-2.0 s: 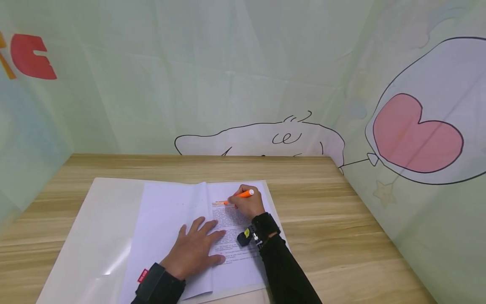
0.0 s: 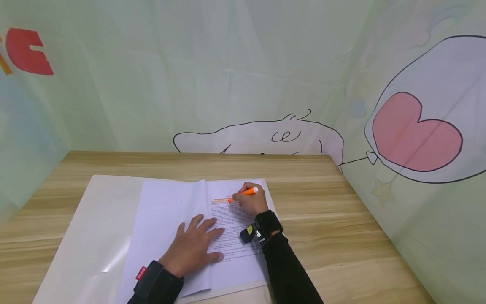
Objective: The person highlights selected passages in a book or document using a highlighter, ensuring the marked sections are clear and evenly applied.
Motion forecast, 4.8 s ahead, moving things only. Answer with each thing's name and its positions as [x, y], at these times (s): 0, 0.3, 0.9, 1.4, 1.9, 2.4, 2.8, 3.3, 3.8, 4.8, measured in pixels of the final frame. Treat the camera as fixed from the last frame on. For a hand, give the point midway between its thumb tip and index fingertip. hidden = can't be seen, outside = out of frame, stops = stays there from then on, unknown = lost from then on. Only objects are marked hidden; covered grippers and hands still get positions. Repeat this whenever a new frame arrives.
orange highlighter: [244, 194] [246, 193] [247, 194] [248, 193] [249, 193] [250, 193] [250, 193] [252, 193] [254, 193] [256, 192]
right hand: [228, 196] [230, 196] [231, 196] [233, 195] [233, 195] [235, 195] [235, 195] [236, 194] [238, 194] [241, 194]

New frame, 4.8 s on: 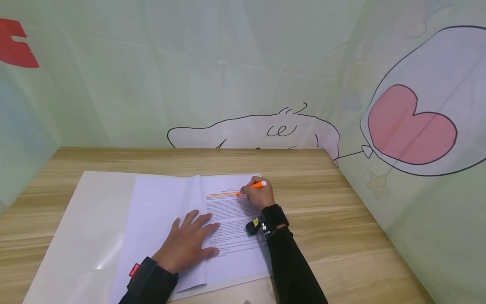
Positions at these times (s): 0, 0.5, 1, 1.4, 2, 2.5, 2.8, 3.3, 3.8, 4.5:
orange highlighter: [252, 187] [253, 188] [255, 187] [255, 187] [257, 187] [259, 186] [261, 186] stops
right hand: [236, 190] [238, 189] [239, 189] [239, 189] [241, 189] [244, 188] [245, 188] stops

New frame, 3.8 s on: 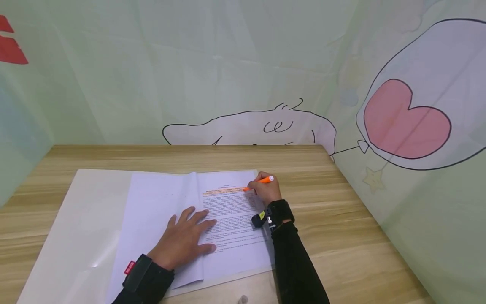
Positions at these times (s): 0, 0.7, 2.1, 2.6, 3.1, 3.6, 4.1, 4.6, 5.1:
orange highlighter: [259, 182] [261, 183] [267, 183] [267, 182] [265, 175] [222, 186] stops
right hand: [243, 185] [244, 185] [250, 184] [250, 184] [245, 176] [205, 187] [203, 191] stops

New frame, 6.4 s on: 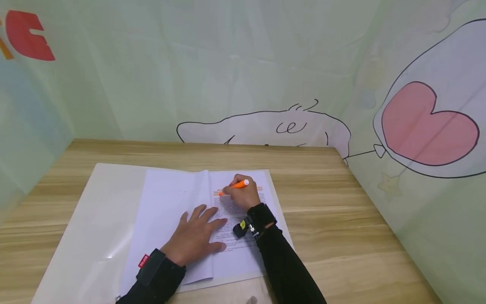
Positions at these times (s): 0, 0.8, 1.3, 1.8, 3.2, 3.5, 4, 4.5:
orange highlighter: [235, 187] [237, 187] [238, 187] [240, 186] [245, 187] stops
right hand: [219, 189] [222, 188] [223, 188] [225, 188] [230, 188] [231, 188] stops

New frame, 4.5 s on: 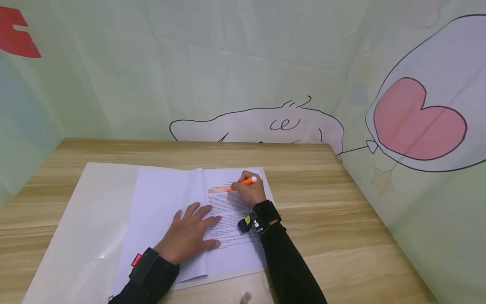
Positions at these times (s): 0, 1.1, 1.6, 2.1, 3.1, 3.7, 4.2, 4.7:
orange highlighter: [242, 184] [246, 184] [248, 183] [250, 183] [254, 182] [257, 182] stops
right hand: [228, 185] [231, 185] [233, 185] [235, 185] [239, 185] [242, 185] stops

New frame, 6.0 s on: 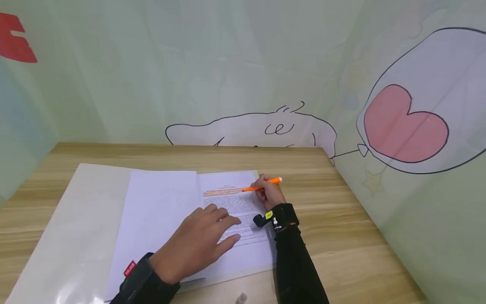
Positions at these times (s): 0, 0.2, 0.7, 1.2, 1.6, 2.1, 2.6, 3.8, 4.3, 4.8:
orange highlighter: [263, 185] [264, 185] [264, 184] [266, 181] [267, 164] [263, 167] [261, 169] [259, 169] [257, 171] [251, 173]
translucent highlighter cap: [241, 298] [241, 298] [228, 251] [210, 191] [204, 170] [210, 173] [211, 175] [204, 169] [212, 174] [215, 178]
left hand: [230, 232] [247, 258] [248, 288] [205, 194] [197, 172] [203, 175] [205, 175] [198, 169] [208, 172] [209, 178]
right hand: [247, 186] [248, 185] [249, 185] [251, 180] [251, 166] [243, 168] [241, 169] [239, 169] [235, 170] [228, 171]

